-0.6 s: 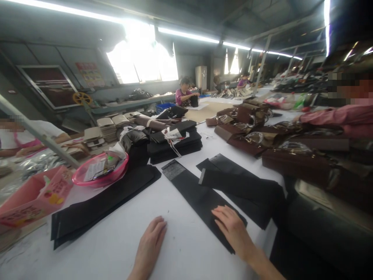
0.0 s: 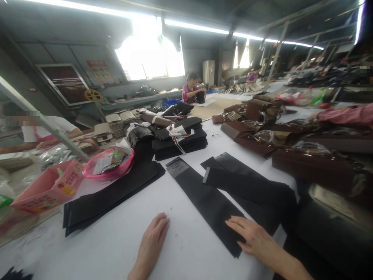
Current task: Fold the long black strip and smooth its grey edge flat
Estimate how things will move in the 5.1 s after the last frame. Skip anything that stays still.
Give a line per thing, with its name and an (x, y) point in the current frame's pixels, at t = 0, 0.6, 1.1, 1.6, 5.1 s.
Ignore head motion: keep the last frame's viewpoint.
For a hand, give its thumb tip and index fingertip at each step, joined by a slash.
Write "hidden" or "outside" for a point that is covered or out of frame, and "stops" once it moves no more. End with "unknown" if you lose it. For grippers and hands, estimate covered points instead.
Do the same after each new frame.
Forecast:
long black strip with wide grey edge: (210, 206) (210, 206) (209, 200) (208, 193) outside
left hand: (166, 226)/(170, 222) (166, 227)/(169, 222) (166, 227)/(169, 221) (195, 205)/(196, 197) unknown
right hand: (244, 239)/(225, 223) (247, 237)/(232, 225) (239, 216)/(235, 213) (241, 207)/(235, 203) (228, 193)/(225, 190)

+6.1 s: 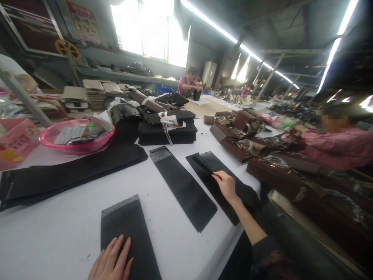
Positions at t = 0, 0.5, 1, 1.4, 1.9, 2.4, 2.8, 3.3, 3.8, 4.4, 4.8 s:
long black strip with narrow grey edge: (228, 182) (196, 225) (190, 233) (190, 233) (192, 234) (190, 237) (193, 239) (167, 245) (179, 241) (176, 244) (178, 244)
long black strip with narrow grey edge: (228, 180) (196, 224) (189, 232) (189, 232) (190, 233) (187, 235) (191, 237) (196, 214) (223, 190) (201, 194) (203, 191)
right hand: (213, 174)/(212, 175) (173, 225)/(174, 227) (166, 239)/(163, 242) (164, 245)/(161, 243) (166, 241)/(165, 246) (167, 242)/(166, 247) (154, 235)/(150, 219) (201, 187)/(201, 193) (231, 163)/(231, 154) (168, 198)/(169, 181) (200, 187)/(203, 180)

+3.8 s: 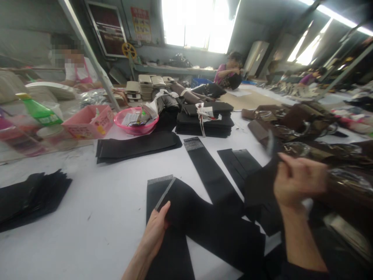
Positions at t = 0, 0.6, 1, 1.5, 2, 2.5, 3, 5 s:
long black strip with narrow grey edge: (210, 226) (206, 227) (208, 228) (209, 230) (212, 234) (209, 247) (229, 230) hidden
long black strip with narrow grey edge: (265, 194) (237, 191) (235, 189) (251, 184) (262, 194) (259, 188) stops
left hand: (171, 201)/(173, 197) (171, 208)/(172, 205) (170, 209)/(171, 206) (170, 210)/(170, 207) (175, 209)/(175, 206) (185, 231)/(192, 219) outside unknown
right hand: (282, 166)/(284, 156) (201, 185)/(203, 170) (231, 184)/(236, 178) (264, 179)/(266, 180) (263, 184)/(266, 176) (205, 209)/(203, 210) (231, 192)/(232, 185) unknown

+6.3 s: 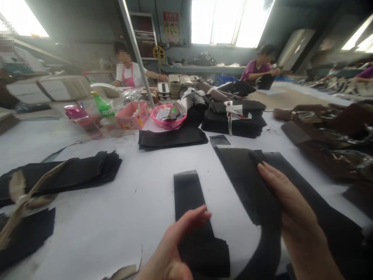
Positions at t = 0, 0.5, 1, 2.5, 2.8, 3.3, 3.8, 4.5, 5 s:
long black strip with narrow grey edge: (262, 214) (204, 223) (199, 222) (195, 218) (193, 211) (191, 202) (190, 198) (189, 195) (189, 194)
left hand: outside/(201, 208) (205, 246)/(208, 231) (168, 186)/(169, 185) (181, 186)/(180, 191) (179, 184)/(177, 194) (178, 182)/(177, 193) (178, 182)/(176, 193) (180, 181)/(177, 192) (181, 180)/(177, 191)
right hand: (256, 165)/(248, 160) (203, 175)/(200, 173) (197, 183)/(193, 180) (196, 178)/(199, 183) stops

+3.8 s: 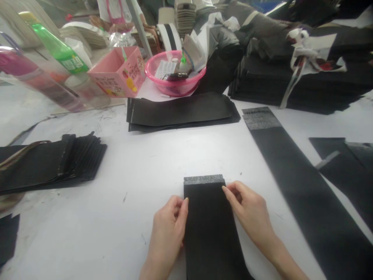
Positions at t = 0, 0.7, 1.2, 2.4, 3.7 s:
long black strip with narrow grey edge: (212, 236) (211, 228) (210, 227) (211, 232) (211, 231)

